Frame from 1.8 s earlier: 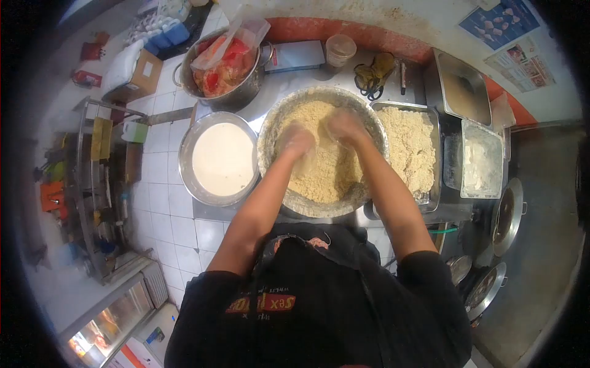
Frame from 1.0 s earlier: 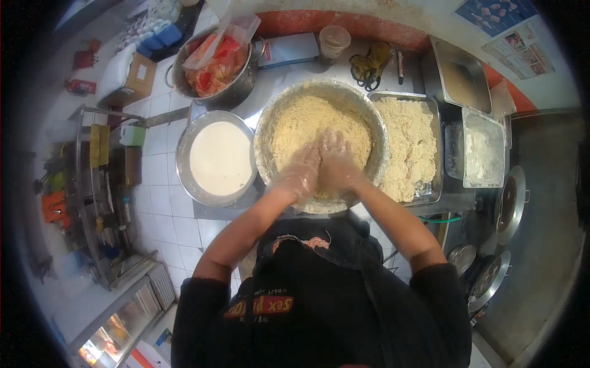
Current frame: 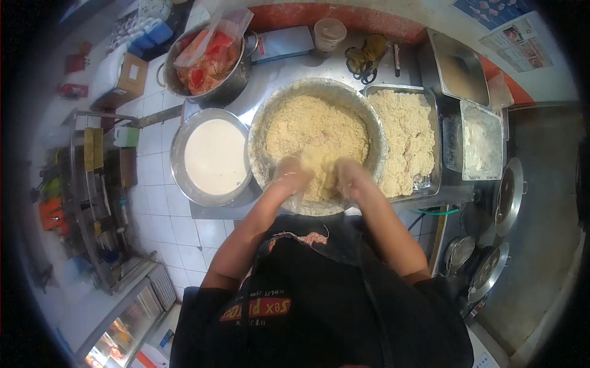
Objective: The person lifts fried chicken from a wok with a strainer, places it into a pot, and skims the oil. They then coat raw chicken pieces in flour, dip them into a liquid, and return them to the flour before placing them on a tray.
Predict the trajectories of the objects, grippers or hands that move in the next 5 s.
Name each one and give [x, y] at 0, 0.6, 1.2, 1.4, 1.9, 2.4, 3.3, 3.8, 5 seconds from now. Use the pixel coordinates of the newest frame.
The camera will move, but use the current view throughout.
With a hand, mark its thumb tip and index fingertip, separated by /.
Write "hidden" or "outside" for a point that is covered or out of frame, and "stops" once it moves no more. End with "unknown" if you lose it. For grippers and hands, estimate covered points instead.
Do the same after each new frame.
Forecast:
flour-coated chicken piece: hidden hidden hidden [331, 153] [331, 149] hidden hidden hidden [332, 126]
left hand: [306, 172]/[300, 166] [310, 162]/[309, 137] [299, 175]/[305, 156] [292, 177]/[298, 150] [278, 172]/[279, 144] [308, 172]/[308, 170] [299, 160]/[290, 134] [288, 151]/[275, 124] [282, 169]/[268, 140]
right hand: [335, 163]/[331, 164] [313, 145]/[328, 119] [321, 148]/[331, 123] [329, 146]/[339, 142] [329, 145]/[337, 136] [323, 169]/[333, 166] [301, 125]/[321, 100] [296, 121]/[322, 101] [335, 131]/[332, 114]

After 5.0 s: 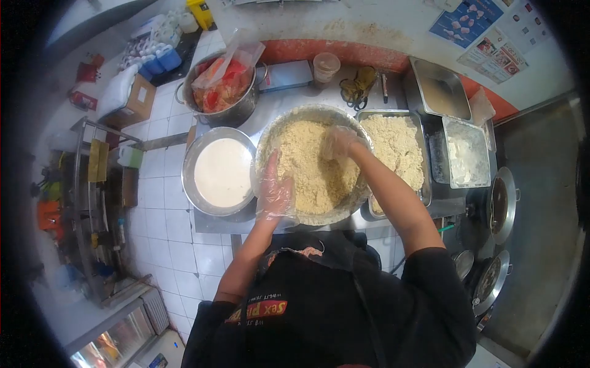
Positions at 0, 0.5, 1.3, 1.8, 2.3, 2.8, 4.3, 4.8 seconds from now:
flour-coated chicken piece: [329, 145] [329, 144] [427, 176] [412, 186] [413, 171] stops
clear plastic bag of raw chicken: [216, 74] [216, 74] [216, 74] [216, 74] [216, 74] [216, 74] [193, 68] [194, 76]
left hand: [287, 179]/[276, 152] [284, 183]/[273, 155] [286, 182]/[282, 152] [294, 181]/[292, 152] [301, 178]/[298, 152] [255, 122]/[253, 99] [168, 32]/[169, 32] [163, 40]/[159, 40]
right hand: [332, 151]/[329, 136] [325, 151]/[329, 140] [425, 177]/[431, 167] [423, 190]/[426, 189] [404, 185]/[416, 186] [411, 182]/[420, 175] [399, 182]/[404, 174] [403, 187]/[407, 180]

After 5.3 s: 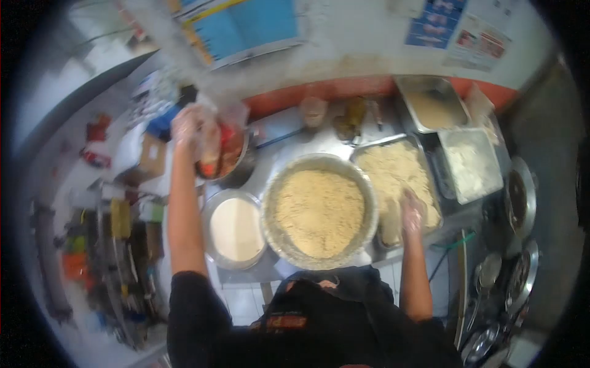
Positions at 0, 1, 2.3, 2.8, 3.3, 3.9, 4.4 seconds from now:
clear plastic bag of raw chicken: [208, 140] [189, 141] [201, 153] [203, 154] [201, 156] [202, 157] [210, 148]
black-handled scissors: [349, 134] [351, 126] [231, 131] [224, 135] [220, 142] [215, 149] [248, 137]
left hand: [196, 110]/[199, 105] [163, 119]/[164, 115] [198, 129]/[192, 126] [201, 131]/[199, 131] [196, 130]/[197, 129] [189, 127]/[190, 128] [175, 120]/[177, 121]
right hand: [403, 200]/[408, 191] [353, 129]/[356, 128] [243, 127]/[235, 124] [237, 134]/[232, 124] [223, 139]/[219, 132] [208, 151]/[210, 139] [261, 136]/[258, 128]

